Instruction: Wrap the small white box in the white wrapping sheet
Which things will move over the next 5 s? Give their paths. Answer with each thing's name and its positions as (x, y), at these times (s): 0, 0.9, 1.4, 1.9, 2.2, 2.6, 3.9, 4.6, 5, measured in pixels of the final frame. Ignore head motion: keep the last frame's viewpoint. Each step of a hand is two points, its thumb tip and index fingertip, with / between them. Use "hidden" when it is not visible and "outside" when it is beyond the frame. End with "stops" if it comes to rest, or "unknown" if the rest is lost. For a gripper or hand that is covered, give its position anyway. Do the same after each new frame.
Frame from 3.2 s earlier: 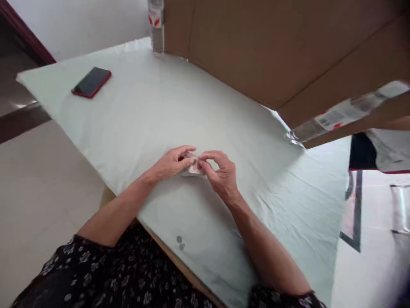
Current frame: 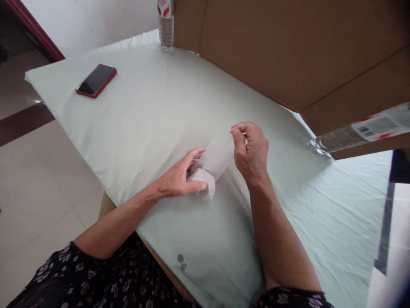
small white box with red logo: (201, 179) (199, 167) stops
white wrapping sheet: (212, 167) (204, 158) (202, 152) (203, 154) (202, 154) (198, 168) stops
left hand: (206, 185)/(205, 151) (194, 157)/(193, 148) (174, 150)/(176, 146) (188, 161)/(195, 147) (187, 153)/(187, 145) (178, 180)/(178, 175) (193, 174)/(199, 155) (185, 186)/(190, 169) (183, 191)/(187, 171)
right hand: (234, 130)/(231, 136) (222, 152)/(221, 137) (227, 148)/(229, 129) (216, 152)/(217, 138) (214, 165)/(209, 148) (205, 207)/(197, 201) (204, 167)/(203, 150) (203, 166)/(207, 151) (226, 169)/(224, 155)

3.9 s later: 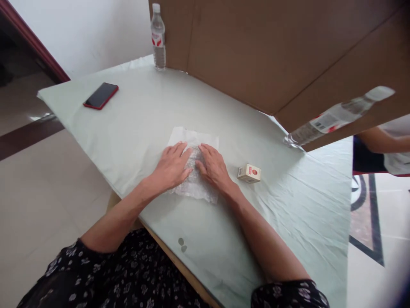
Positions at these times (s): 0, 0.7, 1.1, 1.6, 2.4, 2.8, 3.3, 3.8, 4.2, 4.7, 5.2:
small white box with red logo: (249, 174) (249, 174) (249, 174) (230, 168) (190, 163) (191, 164) (193, 164) (193, 164) (192, 167) (188, 168) hidden
white wrapping sheet: (193, 163) (191, 164) (191, 164) (191, 164) (191, 164) (190, 164) (193, 152) (194, 155) (193, 156) (194, 154) (191, 154)
left hand: (188, 168)/(192, 152) (182, 179)/(185, 164) (180, 184)/(183, 167) (180, 184)/(181, 160) (175, 194)/(183, 174) (178, 182)/(181, 183) (187, 159)/(184, 161) (189, 161)/(184, 163) (188, 163)/(184, 164) (180, 164)/(181, 157) (168, 162)/(161, 153)
right hand: (197, 162)/(196, 148) (196, 162)/(200, 150) (215, 161)/(213, 150) (229, 173)/(231, 160) (192, 170)/(192, 154) (194, 171)/(193, 152) (199, 164)/(202, 160) (199, 163)/(205, 165) (203, 162)/(206, 163) (191, 174)/(187, 172) (189, 170)/(184, 166)

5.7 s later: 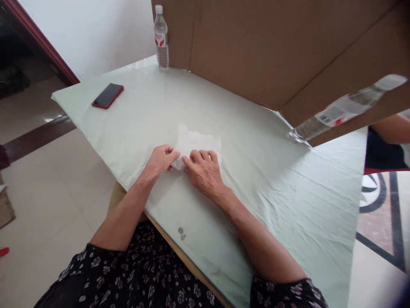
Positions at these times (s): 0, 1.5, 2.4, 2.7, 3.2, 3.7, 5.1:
white wrapping sheet: (195, 147) (204, 153) (199, 150) (196, 150) (196, 151) (197, 152) (196, 157)
left hand: (178, 154)/(175, 156) (192, 164)/(196, 160) (194, 165)/(199, 165) (193, 166)/(199, 153) (195, 164)/(199, 153) (195, 164)/(199, 156) (192, 164)/(189, 155)
right hand: (190, 163)/(186, 161) (218, 164)/(222, 158) (200, 155)/(209, 140) (200, 160)/(201, 146) (205, 159)/(197, 143) (199, 143)/(203, 141) (193, 145)/(194, 143)

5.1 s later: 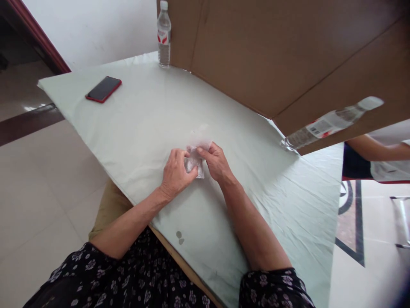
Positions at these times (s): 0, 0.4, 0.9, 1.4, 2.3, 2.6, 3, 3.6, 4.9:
small white box with red logo: (192, 166) (191, 163) (194, 174) (197, 171) (195, 176) (195, 176) (195, 175) (193, 177) (193, 173)
white wrapping sheet: (197, 160) (197, 163) (195, 172) (199, 170) (194, 169) (195, 169) (195, 168) (195, 170) (193, 172)
left hand: (192, 166)/(190, 157) (193, 165)/(190, 154) (185, 174)/(190, 166) (191, 170)/(192, 164) (197, 175)/(195, 151) (197, 175)/(196, 151) (197, 175)/(196, 150) (197, 173)/(194, 152) (192, 170)/(197, 162)
right hand: (196, 148)/(196, 146) (199, 163)/(195, 163) (197, 183)/(192, 169) (201, 173)/(195, 165) (200, 173)/(208, 155) (196, 175)/(197, 161) (198, 174)/(200, 158) (202, 170)/(204, 157) (197, 168)/(191, 168)

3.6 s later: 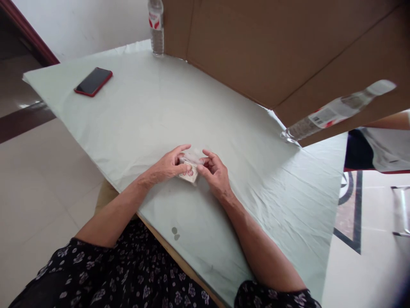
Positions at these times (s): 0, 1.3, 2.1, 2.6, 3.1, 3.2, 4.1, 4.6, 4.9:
small white box with red logo: (189, 172) (188, 168) (189, 163) (190, 163) (192, 163) (189, 161) stops
left hand: (192, 168)/(190, 146) (187, 165)/(193, 156) (185, 159)/(190, 153) (182, 156)/(185, 145) (185, 163)/(189, 143) (185, 161)/(187, 142) (185, 163)/(185, 144) (182, 160)/(183, 142) (185, 166)/(187, 145)
right hand: (197, 165)/(200, 151) (192, 163)/(187, 163) (194, 168)/(192, 158) (190, 171)/(198, 149) (189, 170)/(195, 149) (188, 169)/(193, 149) (188, 169)/(192, 149) (194, 167)/(196, 153) (196, 165)/(196, 156)

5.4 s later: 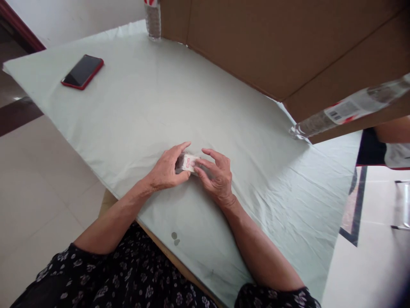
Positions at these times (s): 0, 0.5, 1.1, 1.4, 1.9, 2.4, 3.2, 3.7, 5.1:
small white box with red logo: (189, 164) (192, 169) (197, 166) (194, 167) (191, 172) (195, 168) (193, 165) (193, 165) (256, 172)
white wrapping sheet: (189, 164) (193, 167) (201, 155) (202, 149) (198, 151) (200, 153) (196, 152) (198, 150) (195, 159)
left hand: (187, 172)/(192, 143) (191, 174)/(195, 145) (192, 176)/(194, 142) (197, 176)/(195, 145) (193, 167)/(195, 148) (195, 168)/(191, 149) (164, 149)/(165, 146) (181, 162)/(186, 142) (189, 185)/(189, 157)
right hand: (197, 167)/(194, 162) (204, 163)/(200, 163) (214, 123)/(212, 127) (220, 102)/(218, 110) (204, 142)/(211, 133) (215, 146)/(215, 143) (218, 154)/(215, 163) (201, 166)/(202, 148) (240, 170)/(248, 155)

